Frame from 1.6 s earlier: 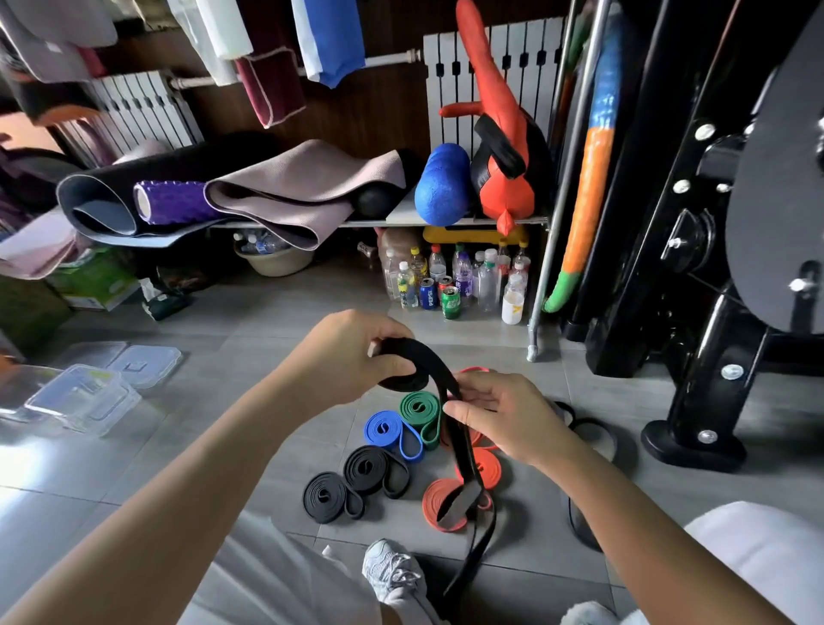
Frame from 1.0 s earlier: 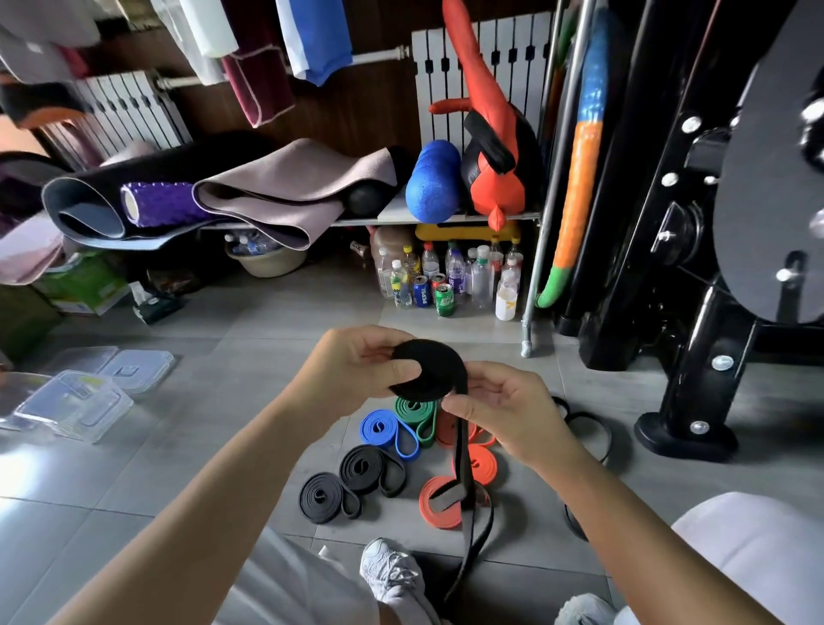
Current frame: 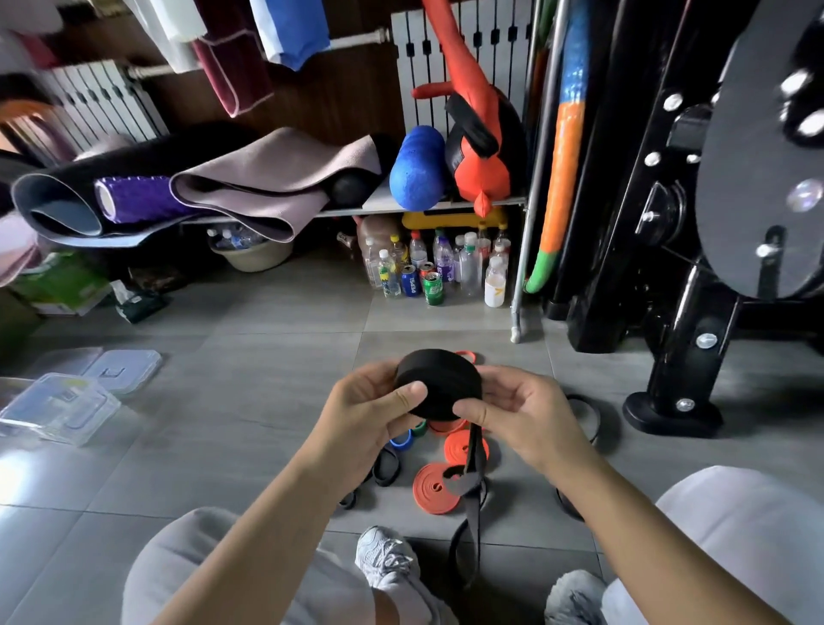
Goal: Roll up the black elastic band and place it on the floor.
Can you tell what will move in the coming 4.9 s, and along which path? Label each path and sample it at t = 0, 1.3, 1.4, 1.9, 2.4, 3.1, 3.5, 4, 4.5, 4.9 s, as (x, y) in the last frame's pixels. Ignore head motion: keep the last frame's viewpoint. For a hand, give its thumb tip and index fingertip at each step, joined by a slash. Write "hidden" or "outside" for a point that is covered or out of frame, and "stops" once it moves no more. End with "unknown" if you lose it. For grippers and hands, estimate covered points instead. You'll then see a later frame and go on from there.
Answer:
black elastic band: (439, 383) (435, 387) (433, 384) (437, 409) (421, 376) (437, 411) (433, 416) (425, 408) (436, 387) (440, 404)
left hand: (425, 388)/(433, 368) (428, 397)/(427, 368) (424, 395)/(426, 370) (433, 412)/(446, 385) (390, 384)/(400, 354) (431, 417)/(445, 393) (427, 426)/(435, 382) (407, 416)/(413, 383) (415, 390)/(414, 363) (432, 397)/(441, 373)
right hand: (453, 413)/(454, 381) (449, 414)/(444, 380) (448, 409)/(446, 374) (436, 427)/(430, 399) (450, 414)/(445, 382) (447, 429)/(446, 410) (452, 430)/(443, 399) (455, 447)/(448, 405) (463, 413)/(461, 383) (456, 416)/(447, 392)

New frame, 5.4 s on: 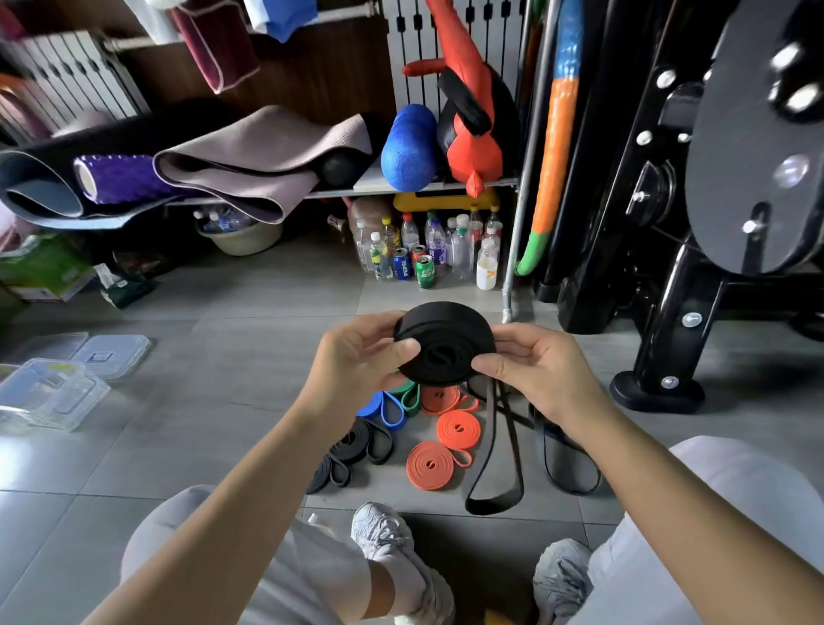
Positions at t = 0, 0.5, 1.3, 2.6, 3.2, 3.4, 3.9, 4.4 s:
black elastic band: (444, 344) (453, 362) (447, 368) (450, 375) (440, 378) (446, 393) (430, 351) (431, 354)
left hand: (418, 345)/(419, 318) (423, 358)/(436, 320) (438, 381)/(438, 358) (433, 369)/(464, 318) (428, 372)/(433, 303) (423, 382)/(469, 328) (404, 358)/(411, 294) (408, 364)/(402, 300)
right hand: (473, 365)/(472, 333) (478, 374)/(472, 345) (453, 384)/(450, 348) (476, 381)/(469, 345) (461, 372)/(456, 343) (450, 378)/(447, 341) (475, 357)/(474, 324) (475, 353)/(481, 331)

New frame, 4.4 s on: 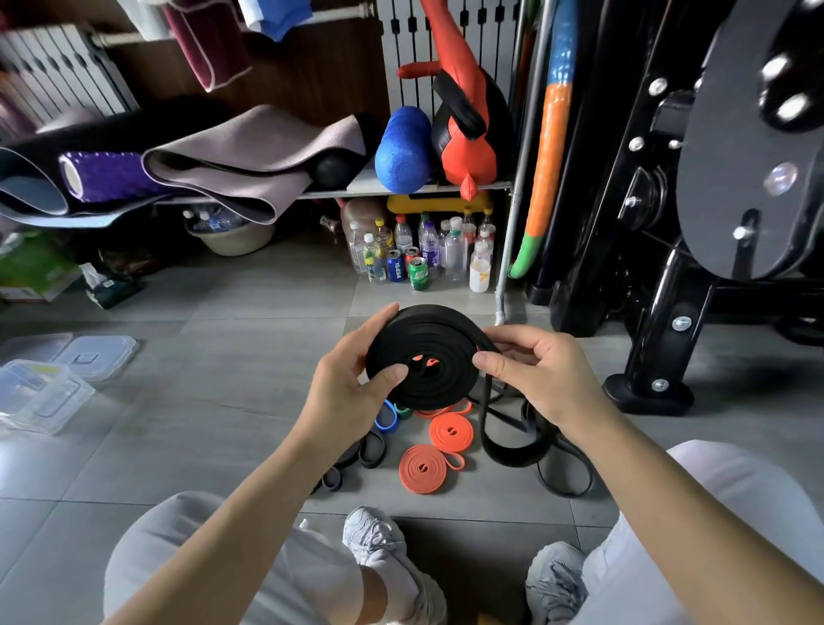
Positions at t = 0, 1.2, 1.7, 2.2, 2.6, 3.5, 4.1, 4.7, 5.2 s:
black elastic band: (426, 358) (425, 375) (440, 385) (426, 395) (396, 345) (302, 425) (288, 418) (306, 422) (311, 421)
left hand: (403, 368)/(398, 304) (415, 381)/(410, 349) (433, 383)/(421, 313) (410, 377)/(432, 328) (376, 330)/(369, 290) (287, 409)/(288, 411) (272, 431)/(270, 426) (299, 431)/(290, 426) (320, 433)/(284, 419)
right hand: (471, 358)/(477, 335) (467, 384)/(468, 349) (468, 376)/(475, 351) (456, 359)/(447, 333) (399, 348)/(417, 297) (303, 418)/(314, 403) (297, 416)/(307, 422) (311, 428)/(314, 434) (327, 424)/(320, 423)

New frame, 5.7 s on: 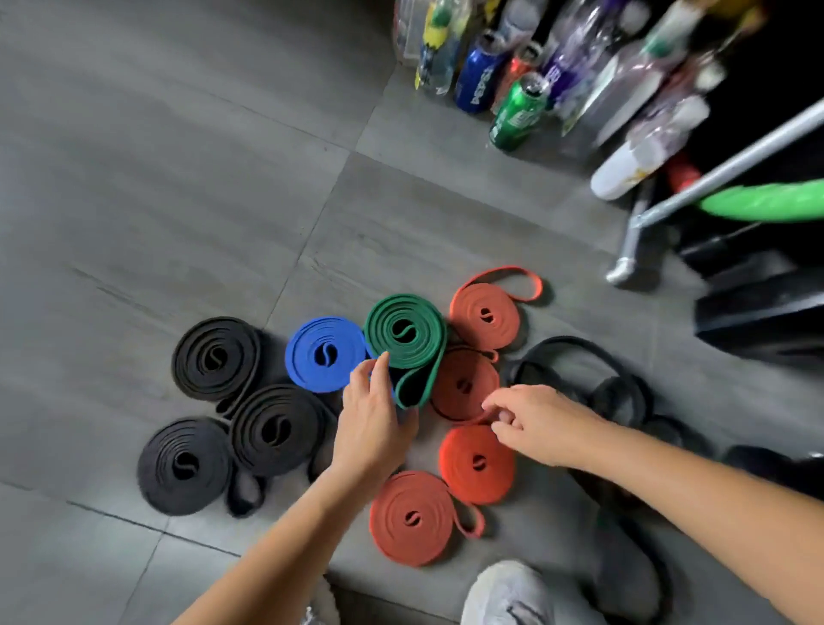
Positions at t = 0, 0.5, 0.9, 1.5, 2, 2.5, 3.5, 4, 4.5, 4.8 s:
black elastic band: (605, 406) (605, 406) (565, 431) (607, 433) (732, 317) (674, 312) (649, 366) (610, 328) (610, 329) (643, 280)
left hand: (412, 403)/(383, 349) (442, 450)/(419, 394) (470, 465)/(455, 407) outside/(806, 559) unknown
right hand: (491, 422)/(478, 402) (549, 499)/(547, 483) (538, 467)/(553, 451) outside unknown

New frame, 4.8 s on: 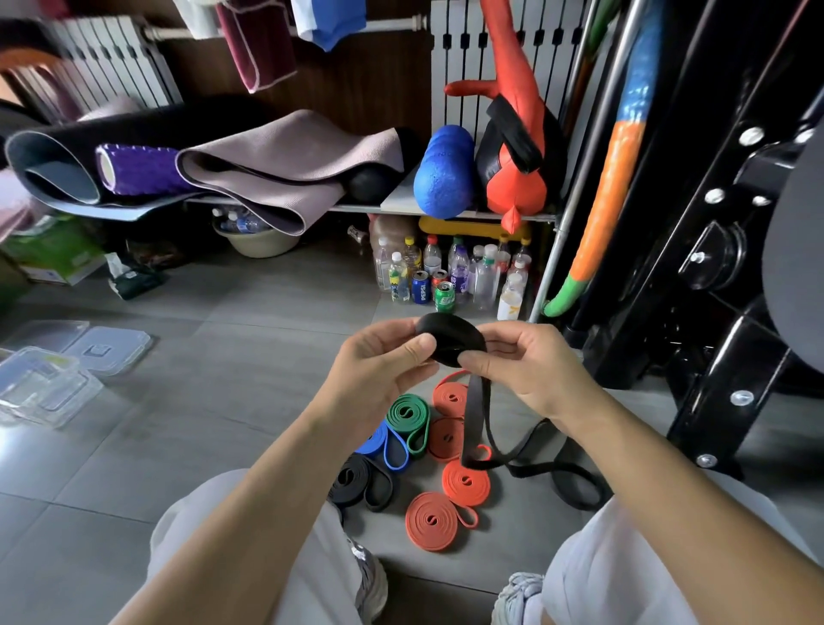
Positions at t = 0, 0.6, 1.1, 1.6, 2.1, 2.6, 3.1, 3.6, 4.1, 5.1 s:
black elastic band: (451, 339) (448, 331) (463, 326) (471, 357) (465, 390) (457, 348) (483, 383) (473, 346) (467, 325) (464, 373)
left hand: (431, 345)/(440, 326) (433, 344)/(437, 329) (455, 341)/(458, 322) (452, 366)/(449, 344) (455, 407)/(463, 387) (453, 356)/(460, 336) (467, 390)/(477, 366) (451, 351)/(461, 326) (443, 334)/(461, 317) (452, 387)/(456, 366)
right hand: (457, 363)/(456, 339) (461, 367)/(458, 344) (461, 344)/(461, 329) (466, 377)/(464, 360) (455, 413)/(448, 396) (456, 371)/(457, 343) (468, 393)/(466, 379) (472, 361)/(473, 329) (474, 350)/(467, 327) (477, 382)/(475, 357)

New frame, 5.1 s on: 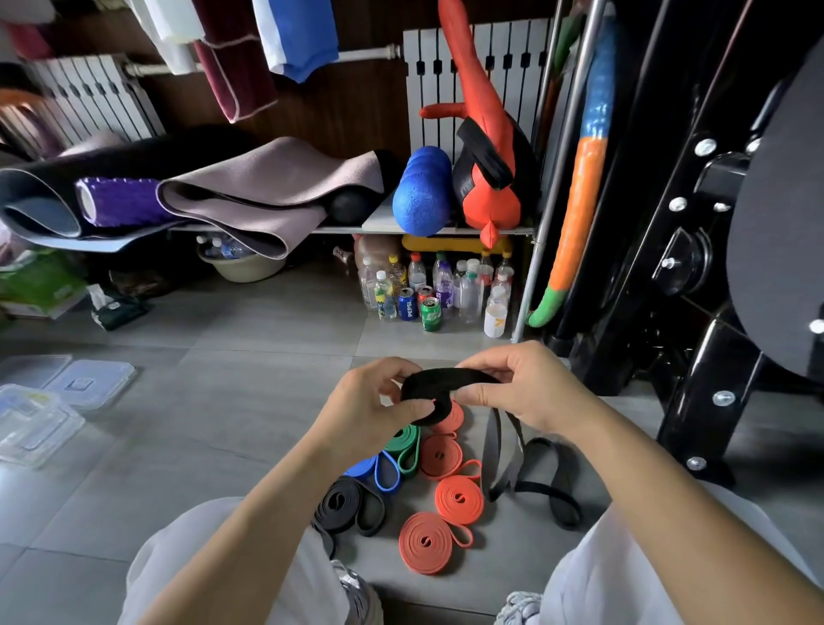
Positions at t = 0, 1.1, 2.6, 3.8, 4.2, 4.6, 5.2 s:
black elastic band: (438, 389) (453, 396) (497, 374) (480, 464) (473, 473) (468, 478) (488, 434)
left hand: (427, 404)/(429, 382) (448, 400)/(451, 379) (481, 384)/(494, 357) (449, 462)/(455, 428) (440, 469)/(451, 455) (453, 485)/(464, 454) (487, 452)/(466, 397)
right hand: (451, 397)/(446, 373) (450, 411)/(441, 388) (508, 406)/(513, 372) (491, 480)/(487, 445) (483, 485)/(484, 452) (488, 523)/(475, 465) (516, 471)/(504, 428)

